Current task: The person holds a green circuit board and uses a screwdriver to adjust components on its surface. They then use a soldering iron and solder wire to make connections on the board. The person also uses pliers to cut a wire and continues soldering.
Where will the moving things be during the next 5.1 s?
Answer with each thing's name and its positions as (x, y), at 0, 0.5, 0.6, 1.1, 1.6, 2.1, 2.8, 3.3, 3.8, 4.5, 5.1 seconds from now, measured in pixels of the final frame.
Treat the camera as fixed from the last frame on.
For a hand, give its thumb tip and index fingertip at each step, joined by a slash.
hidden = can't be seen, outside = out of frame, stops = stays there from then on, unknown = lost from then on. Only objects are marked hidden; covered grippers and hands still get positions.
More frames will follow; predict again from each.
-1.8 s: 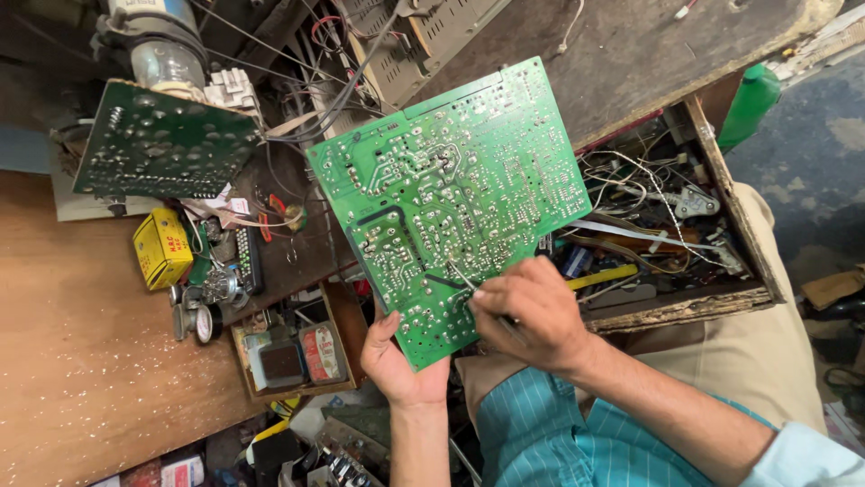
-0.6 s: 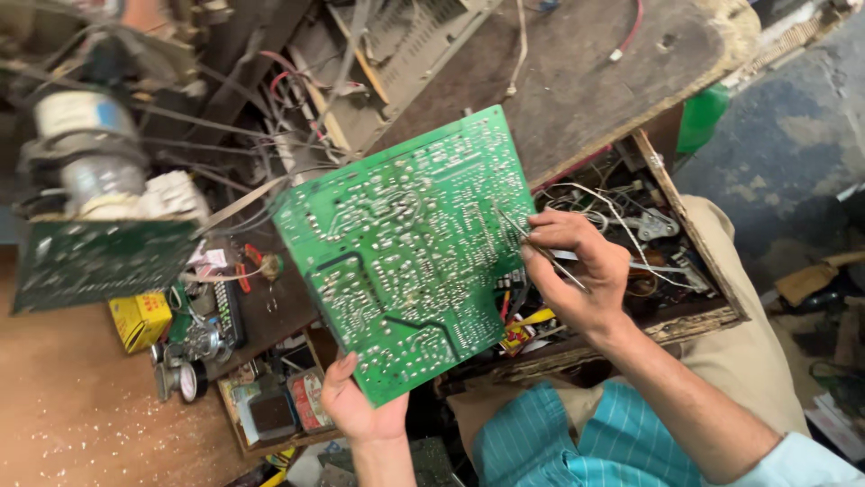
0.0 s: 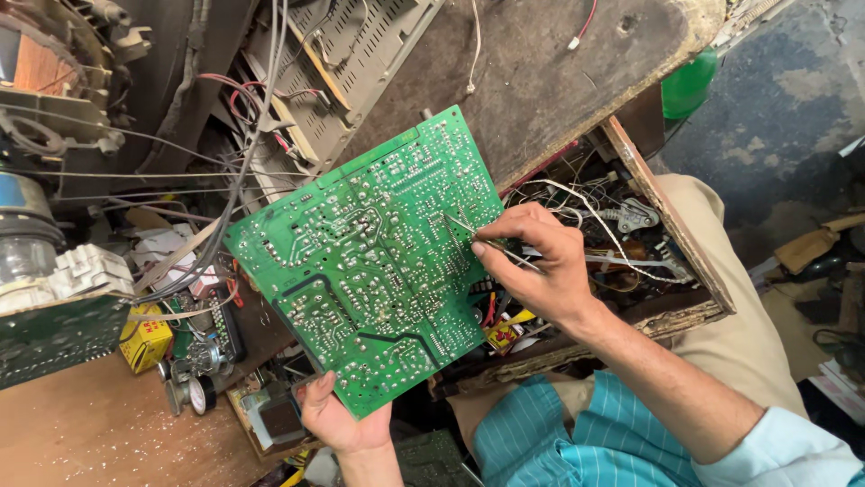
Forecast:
thin metal screwdriver: (489, 243) (530, 299) (548, 299) (542, 268) (516, 264) (512, 261) (520, 249) (517, 248) (511, 248) (518, 245) (526, 236)
left hand: (327, 378)/(330, 330) (321, 379)/(327, 332) (319, 380)/(326, 332) (319, 378)/(325, 329) (326, 380)/(304, 385) (327, 382)/(307, 383) (330, 382)/(308, 372) (330, 383)/(305, 384) (331, 382)/(306, 379) (331, 382)/(311, 349) (329, 380)/(312, 356)
right hand: (481, 248)/(485, 236) (514, 298)/(517, 287) (531, 303)/(535, 291) (528, 277)/(534, 263) (503, 271)/(507, 260) (502, 271)/(504, 260) (513, 250)/(510, 243) (511, 250)/(508, 245) (508, 251)/(504, 247) (511, 247)/(508, 241) (512, 240)/(509, 233)

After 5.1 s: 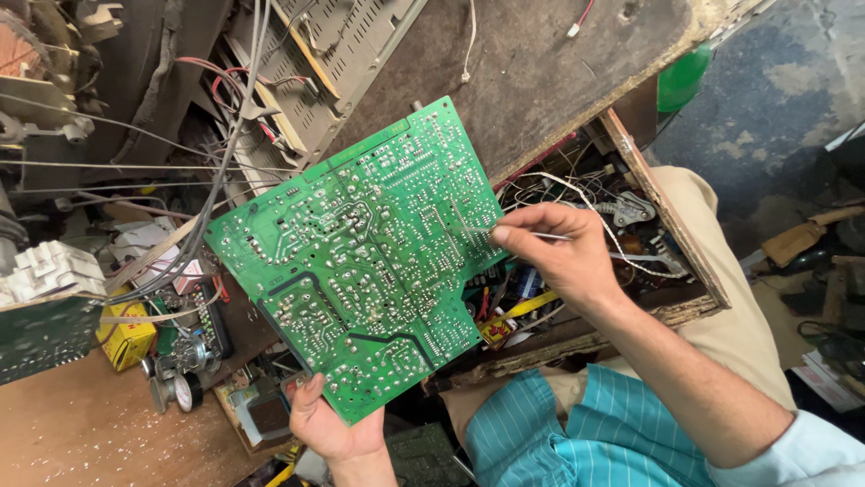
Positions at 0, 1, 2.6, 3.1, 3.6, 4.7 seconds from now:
large green circuit board: (359, 253) (373, 263) (390, 182) (408, 160) stops
thin metal screwdriver: (520, 233) (578, 299) hidden hidden hidden hidden
worn wooden drawer of tools and wires: (601, 241) (588, 249) (562, 164) (562, 164) (562, 164) (573, 238)
left hand: (319, 378)/(301, 354) (342, 346)/(351, 289) (330, 253)/(334, 227) (280, 363)/(275, 356) (377, 329)/(374, 324) (460, 356)/(448, 338)
right hand: (506, 237)/(504, 229) (593, 348)/(571, 312) unknown

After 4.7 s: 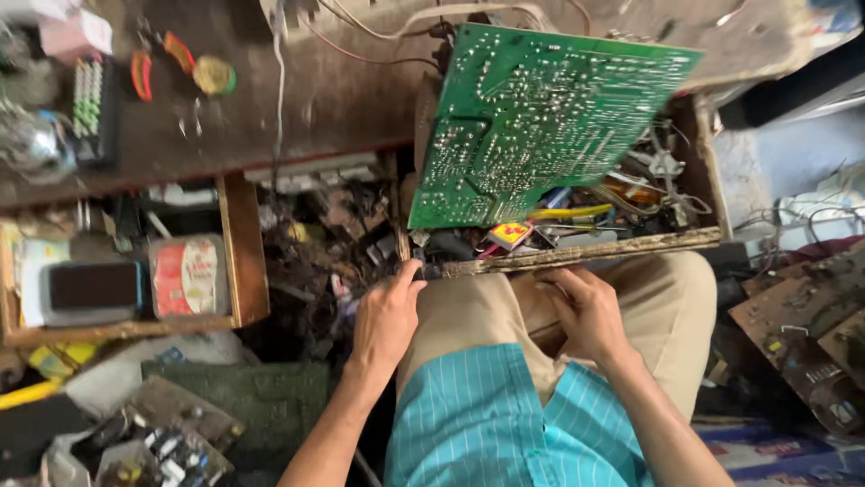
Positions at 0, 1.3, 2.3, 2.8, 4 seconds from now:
large green circuit board: (534, 119) (506, 75) (541, 47) (547, 63) (535, 77)
worn wooden drawer of tools and wires: (574, 210) (560, 227) (560, 227) (560, 227) (578, 246)
left hand: (420, 283)/(415, 263) (398, 59)/(433, 62) outside/(405, 7) outside/(426, 17) (403, 28)/(411, 56)
right hand: (547, 288)/(543, 275) (676, 75)/(659, 68) (621, 202)/(614, 181) (514, 197)/(520, 185) (528, 308)/(517, 257)

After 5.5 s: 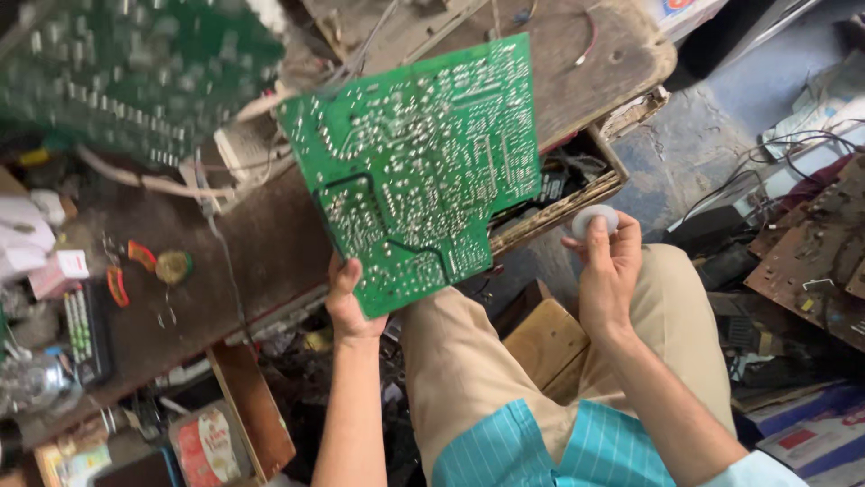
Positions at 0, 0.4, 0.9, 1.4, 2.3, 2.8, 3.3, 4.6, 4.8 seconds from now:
small white wire spool: (593, 222) (566, 234) (507, 310) (493, 302) (484, 294) (487, 305) (441, 346) (80, 290) (100, 271)
left hand: (354, 263)/(361, 221) (303, 269)/(292, 246) (516, 314)/(512, 294) (509, 306)/(502, 264) (507, 279)/(503, 277) (508, 291)/(502, 289) (454, 330)/(462, 337) (107, 270)/(94, 275) (136, 259)/(107, 268)
right hand: (599, 220)/(596, 216) (574, 232)/(570, 227) (522, 314)/(519, 273) (525, 304)/(514, 299) (560, 251)/(534, 289) (522, 290)/(515, 296) (509, 315)/(503, 305) (553, 280)/(556, 270) (572, 291)/(574, 282)

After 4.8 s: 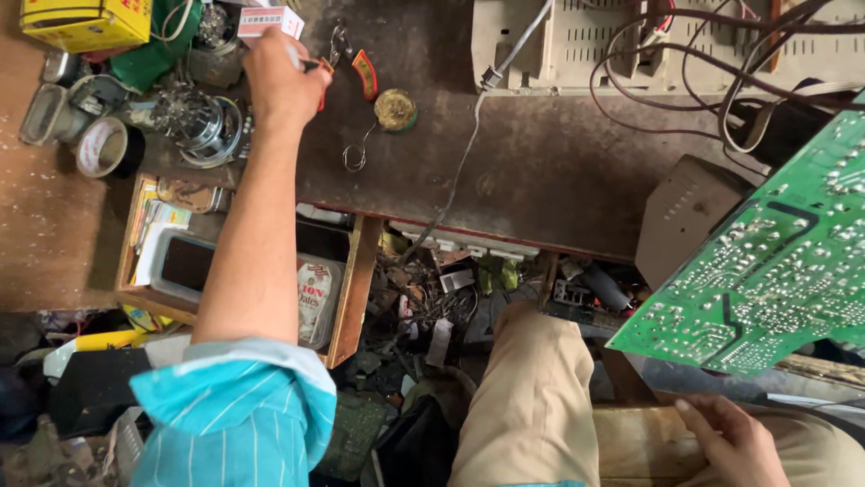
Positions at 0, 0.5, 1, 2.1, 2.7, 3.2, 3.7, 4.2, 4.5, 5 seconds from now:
small white wire spool: (293, 57) (286, 50) hidden (620, 415) (627, 416) (627, 417) (622, 419) (628, 427) (629, 429) (643, 434)
red-handled cutting pliers: (346, 65) (329, 27) (677, 460) (684, 451) (685, 455) (675, 458) (686, 454) (690, 460) stops
left hand: (329, 69)/(302, 59) (312, 49)/(301, 44) (647, 448)/(644, 438) (673, 427)/(669, 419) (674, 424)/(669, 425) (672, 426)/(669, 428) (665, 426)/(661, 427) (671, 435)/(665, 432) (672, 437)/(668, 436) (680, 439)/(675, 434)
right hand: (684, 411)/(686, 402) (638, 431)/(632, 415) outside/(618, 400) outside/(714, 427) outside/(711, 432) outside/(696, 449) (672, 486)/(722, 422) outside/(742, 427) outside/(742, 428) outside/(716, 446)

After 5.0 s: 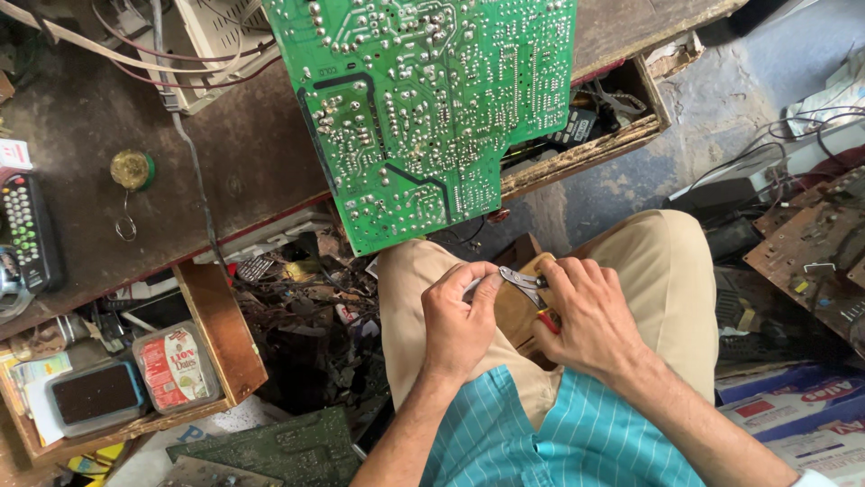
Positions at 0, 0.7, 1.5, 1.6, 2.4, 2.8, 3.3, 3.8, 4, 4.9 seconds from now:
small white wire spool: (472, 288) (471, 289) (472, 293) (474, 293) (477, 295) (473, 294) (459, 296) (304, 365) (43, 278) (295, 279)
red-handled cutting pliers: (531, 289) (536, 282) (534, 289) (535, 288) (536, 294) (538, 296) (564, 276) (372, 290) (77, 203) (43, 133)
left hand: (496, 274)/(496, 273) (499, 274)/(504, 275) (503, 286)/(507, 290) (505, 284)/(505, 285) (506, 280)/(506, 281) (502, 280)/(504, 279) (488, 285)/(478, 260) (334, 352)/(307, 322) (68, 246)/(31, 249) (315, 270)/(305, 243)
right hand: (543, 320)/(547, 261) (561, 309)/(551, 245) (559, 322)/(554, 243) (560, 323)/(556, 244) (535, 322)/(553, 260) (536, 314)/(555, 272) (559, 297)/(549, 294) (472, 296)/(443, 280) (504, 306)/(486, 290) (412, 279)/(405, 251)

